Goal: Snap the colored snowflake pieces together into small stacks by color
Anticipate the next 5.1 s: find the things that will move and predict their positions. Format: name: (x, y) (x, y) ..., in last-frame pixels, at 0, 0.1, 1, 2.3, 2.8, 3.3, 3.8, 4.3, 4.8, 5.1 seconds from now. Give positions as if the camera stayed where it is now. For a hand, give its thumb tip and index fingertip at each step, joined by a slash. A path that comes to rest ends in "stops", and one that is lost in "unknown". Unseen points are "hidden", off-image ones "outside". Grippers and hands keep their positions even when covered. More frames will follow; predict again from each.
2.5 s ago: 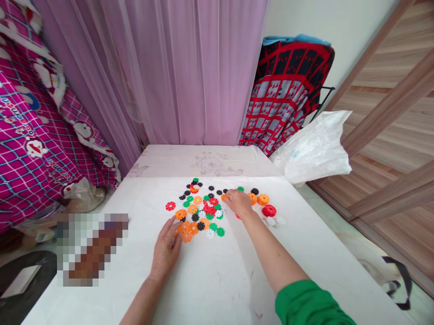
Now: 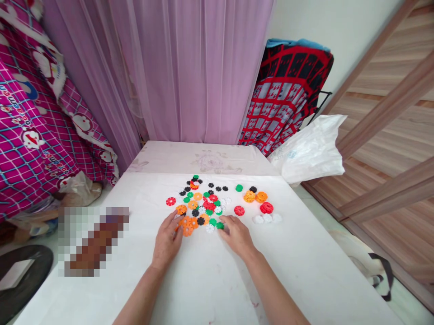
green snowflake piece: (220, 226) (220, 225) (242, 186) (239, 187) (239, 187) (239, 187) hidden hidden hidden hidden
green snowflake piece: (218, 210) (218, 210) (218, 210) (217, 209) (222, 212) (245, 187) (241, 185) stops
right hand: (223, 229)/(218, 219) (223, 229)/(217, 219) (242, 187)/(245, 177) (220, 213)/(217, 205) (225, 215)/(221, 207) (245, 190)/(245, 181) (242, 187)/(241, 178) (239, 199)/(233, 198) (216, 223)/(209, 219) (221, 226)/(214, 224)

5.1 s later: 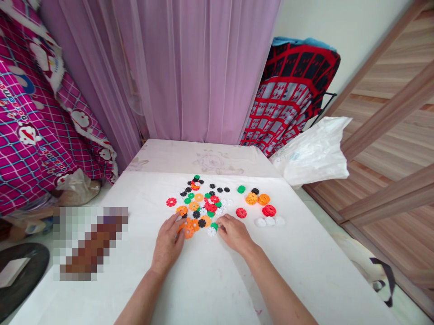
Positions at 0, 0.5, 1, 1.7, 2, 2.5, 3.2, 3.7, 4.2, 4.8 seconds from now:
green snowflake piece: (215, 226) (215, 226) (236, 206) (243, 186) (242, 188) (242, 188) (242, 188) (242, 188) (242, 188) hidden
green snowflake piece: (210, 214) (210, 214) (210, 214) (210, 214) (210, 214) (210, 214) (217, 213) (218, 216) (218, 219) (245, 187)
right hand: (223, 228)/(216, 226) (219, 230)/(209, 221) (237, 210)/(233, 193) (243, 188)/(245, 175) (244, 186)/(246, 175) (216, 212)/(211, 213) (222, 216)/(216, 212) (218, 219)/(213, 214) (220, 223)/(215, 217) (245, 190)/(247, 184)

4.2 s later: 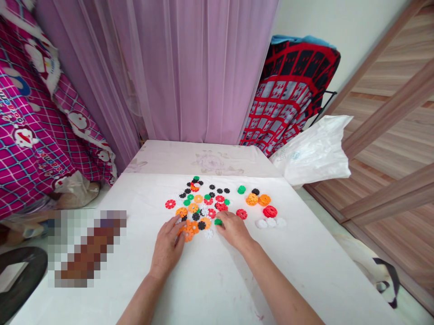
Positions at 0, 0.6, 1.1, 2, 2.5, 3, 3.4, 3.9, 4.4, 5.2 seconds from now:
green snowflake piece: (218, 221) (245, 188) (243, 187) (242, 188) (242, 188) (242, 188) hidden hidden hidden hidden
green snowflake piece: (227, 202) (227, 202) (227, 202) (227, 203) (226, 202) (226, 201) (236, 196) (242, 194) (246, 186) (242, 188)
right hand: (220, 225)/(215, 219) (245, 190)/(247, 184) (244, 189)/(244, 182) (230, 203)/(225, 204) (222, 221)/(211, 221) (228, 203)/(224, 201) (236, 199)/(233, 191) (243, 193)/(239, 195) (247, 188)/(246, 182) (247, 192)/(243, 189)

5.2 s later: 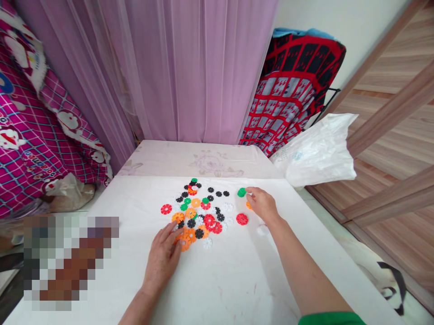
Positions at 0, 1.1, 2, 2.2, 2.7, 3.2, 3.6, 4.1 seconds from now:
green snowflake piece: (199, 218) hidden (194, 216) (193, 217) (243, 189) stops
left hand: (178, 240)/(184, 229) (179, 238)/(178, 222) (180, 240)/(184, 228) stops
right hand: (248, 195)/(243, 192) (193, 223)/(186, 216) (195, 220)/(189, 209) (195, 220)/(189, 208) (242, 192)/(243, 179) (245, 192)/(245, 180) (247, 194)/(242, 188) (213, 201)/(219, 192)

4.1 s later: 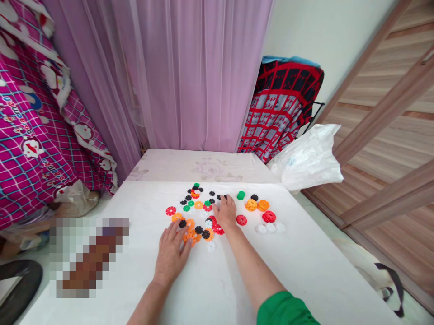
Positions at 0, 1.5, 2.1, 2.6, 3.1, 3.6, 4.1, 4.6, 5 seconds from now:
red snowflake piece: hidden (210, 228) (209, 227) (241, 218) (242, 218) (242, 220) (242, 220) (242, 220) hidden
red snowflake piece: hidden hidden hidden (212, 231) (212, 231) (212, 231) (212, 231) (225, 226) (240, 219)
left hand: (188, 239)/(188, 228) (183, 241)/(180, 228) (184, 239)/(183, 227) stops
right hand: (215, 204)/(220, 196) (224, 233)/(219, 228) (208, 229)/(207, 220) (240, 220)/(244, 212) (243, 219)/(246, 212) (217, 233)/(216, 230) (211, 236)/(210, 222) (227, 231)/(225, 211) (239, 221)/(246, 208)

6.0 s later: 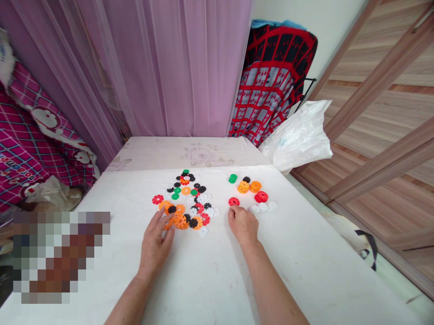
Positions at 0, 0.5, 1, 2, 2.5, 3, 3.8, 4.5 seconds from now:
red snowflake piece: (204, 218) (204, 218) (206, 220) (234, 199) (234, 200) (234, 201) (234, 201) hidden
red snowflake piece: (199, 208) (199, 208) (199, 208) (199, 208) (199, 208) (199, 208) (198, 210) (234, 200)
right hand: (233, 211)/(230, 213) (217, 214)/(212, 211) (207, 227)/(203, 218) (233, 202)/(237, 191) (234, 202)/(238, 192) (223, 207)/(219, 202) (200, 212)/(199, 198) (236, 201)/(238, 189)

